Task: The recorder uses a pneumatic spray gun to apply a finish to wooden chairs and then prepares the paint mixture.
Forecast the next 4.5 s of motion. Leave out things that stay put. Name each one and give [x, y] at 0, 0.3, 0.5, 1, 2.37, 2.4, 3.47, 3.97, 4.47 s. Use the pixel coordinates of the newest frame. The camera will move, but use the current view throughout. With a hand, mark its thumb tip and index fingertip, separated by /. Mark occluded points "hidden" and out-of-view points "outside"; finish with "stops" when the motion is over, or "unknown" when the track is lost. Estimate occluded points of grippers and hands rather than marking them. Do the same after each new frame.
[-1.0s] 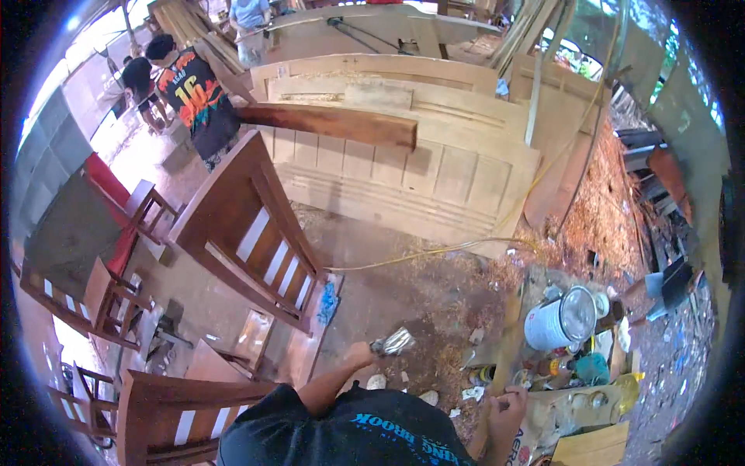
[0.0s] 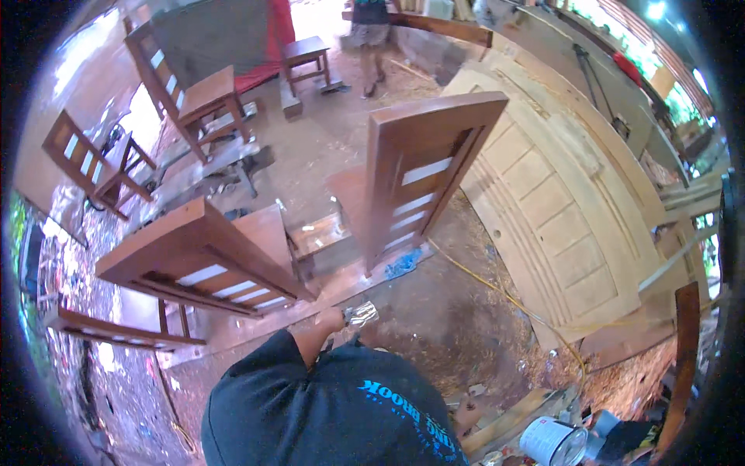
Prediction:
metal pneumatic spray gun: [361, 315] [359, 322] [355, 326] [356, 335] hidden hidden [385, 333] [381, 336] [380, 330]
left hand: [345, 317]/[337, 314] [342, 326]/[334, 324] [340, 333]/[333, 331] [340, 339]/[334, 336] unknown
right hand: [465, 391]/[465, 399] [454, 399]/[455, 403] [456, 397]/[458, 402] [446, 410]/[446, 412] [427, 430]/[428, 431] [431, 431]/[432, 432] [445, 420]/[447, 420] [440, 422]/[441, 422] unknown

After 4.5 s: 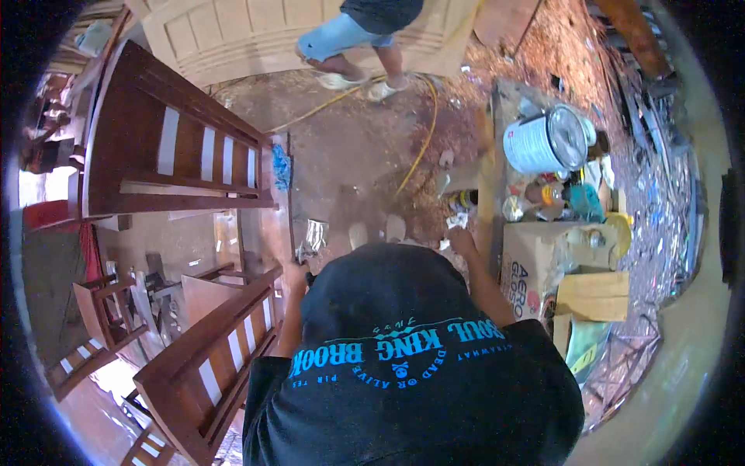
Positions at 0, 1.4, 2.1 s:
metal pneumatic spray gun: [313, 239] [319, 264] [319, 255]
left hand: [309, 254]/[300, 252] [309, 279]/[306, 279] [309, 271]/[306, 273]

